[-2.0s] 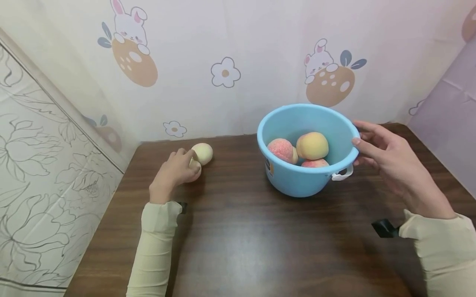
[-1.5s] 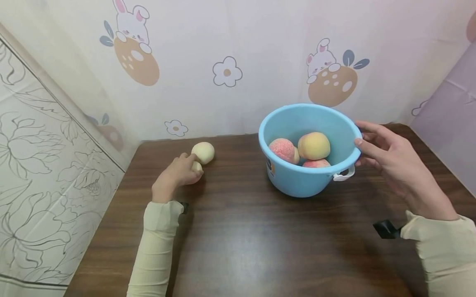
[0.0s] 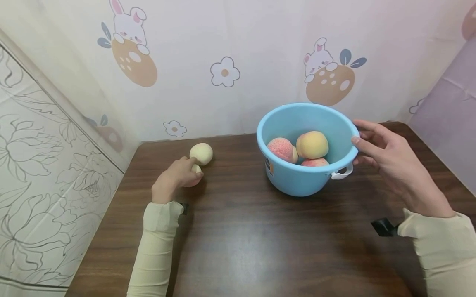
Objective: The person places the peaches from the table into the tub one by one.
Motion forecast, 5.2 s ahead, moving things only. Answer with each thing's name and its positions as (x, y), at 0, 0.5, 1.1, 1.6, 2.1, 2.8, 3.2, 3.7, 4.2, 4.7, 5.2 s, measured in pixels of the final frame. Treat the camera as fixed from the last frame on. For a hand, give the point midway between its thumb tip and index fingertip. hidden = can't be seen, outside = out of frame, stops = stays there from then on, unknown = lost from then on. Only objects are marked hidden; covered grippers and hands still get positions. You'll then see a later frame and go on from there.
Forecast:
pale yellow and pink peach: (191, 175) (191, 175) (191, 175) (196, 172) (205, 165) (222, 154) (228, 150) (232, 147) (236, 142) (245, 136) (262, 133)
left hand: (205, 170) (203, 170) (203, 172) (206, 171) (216, 163) (235, 154) (242, 150) (247, 145) (251, 140) (260, 136) (279, 130)

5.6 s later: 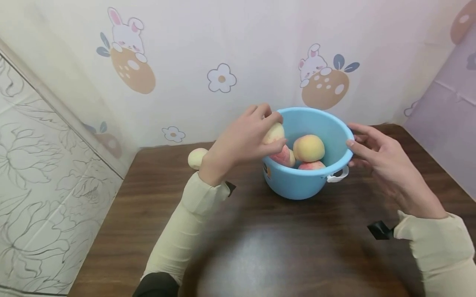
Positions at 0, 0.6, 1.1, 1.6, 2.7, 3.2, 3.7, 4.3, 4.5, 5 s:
pale yellow and pink peach: (272, 135) (284, 135) (288, 140) (294, 147) (301, 158) (306, 164) stops
left hand: (289, 134) (303, 134) (306, 138) (312, 146) (319, 163) (316, 162) (316, 158) (302, 145) (295, 140) (279, 131)

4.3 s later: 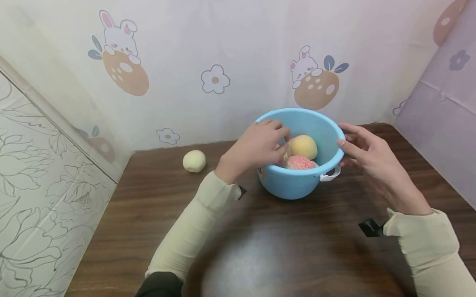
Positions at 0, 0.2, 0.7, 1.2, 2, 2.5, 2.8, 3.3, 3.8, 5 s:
left hand: (294, 144) (287, 140) (272, 131) (258, 128) (243, 138) (228, 147) (221, 150) (217, 153) (214, 153) (207, 156)

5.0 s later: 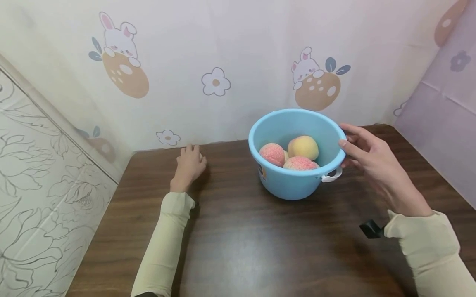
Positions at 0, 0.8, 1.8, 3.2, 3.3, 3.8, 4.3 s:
pale yellow and pink peach: hidden hidden (207, 146) (248, 136) (251, 135) (270, 133) (278, 134)
left hand: (208, 157) (211, 156) (222, 145) (264, 132) (266, 131) (287, 133) (298, 139)

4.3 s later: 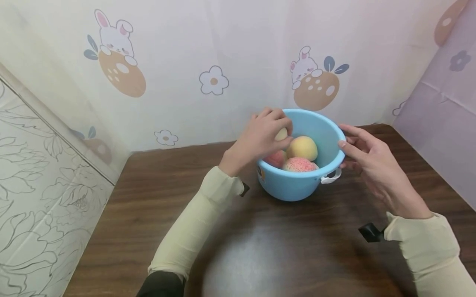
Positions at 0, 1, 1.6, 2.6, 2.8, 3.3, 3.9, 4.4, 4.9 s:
left hand: (297, 138) (298, 139) (297, 133) (296, 128) (295, 128) (292, 129) (285, 124) (264, 128) (255, 134)

